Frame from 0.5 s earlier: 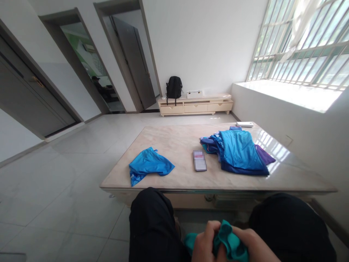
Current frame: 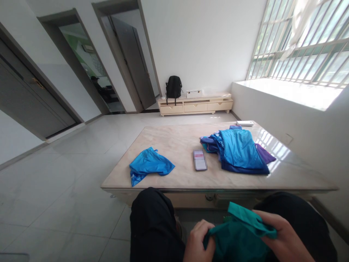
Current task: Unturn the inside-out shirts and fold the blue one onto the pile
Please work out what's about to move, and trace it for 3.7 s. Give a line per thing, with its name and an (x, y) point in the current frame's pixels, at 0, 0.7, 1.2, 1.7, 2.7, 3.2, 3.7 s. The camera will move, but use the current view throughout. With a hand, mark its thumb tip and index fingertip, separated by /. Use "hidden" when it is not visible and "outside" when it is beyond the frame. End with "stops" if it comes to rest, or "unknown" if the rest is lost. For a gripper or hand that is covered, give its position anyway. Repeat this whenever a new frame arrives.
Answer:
teal green shirt: (240, 234) (237, 228) (230, 237) (234, 231) (232, 248) (246, 239) (236, 234)
left hand: (215, 232)/(217, 240) (205, 211)/(208, 217) (228, 224)/(227, 236) (220, 233)/(210, 240) (246, 261)/outside outside/(223, 261) (188, 219)/(195, 223)
right hand: (250, 230)/(250, 234) (252, 220)/(250, 219) (227, 241)/(216, 218) (245, 212)/(244, 216) (228, 261)/(219, 249) (260, 222)/(255, 225) (262, 218)/(261, 225)

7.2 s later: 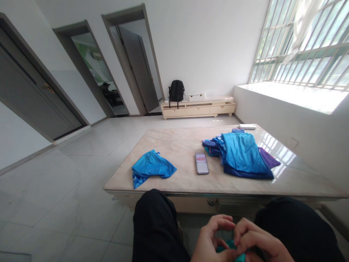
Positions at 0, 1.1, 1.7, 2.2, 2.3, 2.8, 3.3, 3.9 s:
teal green shirt: (231, 249) (243, 237) (237, 241) (231, 248) (231, 248) (235, 236) (246, 234) (236, 225)
left hand: (245, 260)/(235, 229) (235, 249)/(236, 239) outside/(244, 252) (229, 259)/(234, 261) (222, 261)/(222, 257) (222, 236)/(218, 241) (223, 231)/(229, 236) (223, 231)/(224, 228)
right hand: (243, 253)/(239, 256) (248, 228)/(246, 221) (242, 230)/(239, 228) (241, 243)/(238, 250) (242, 240)/(241, 247) (245, 225)/(241, 220) (258, 218)/(252, 212) (248, 208)/(243, 202)

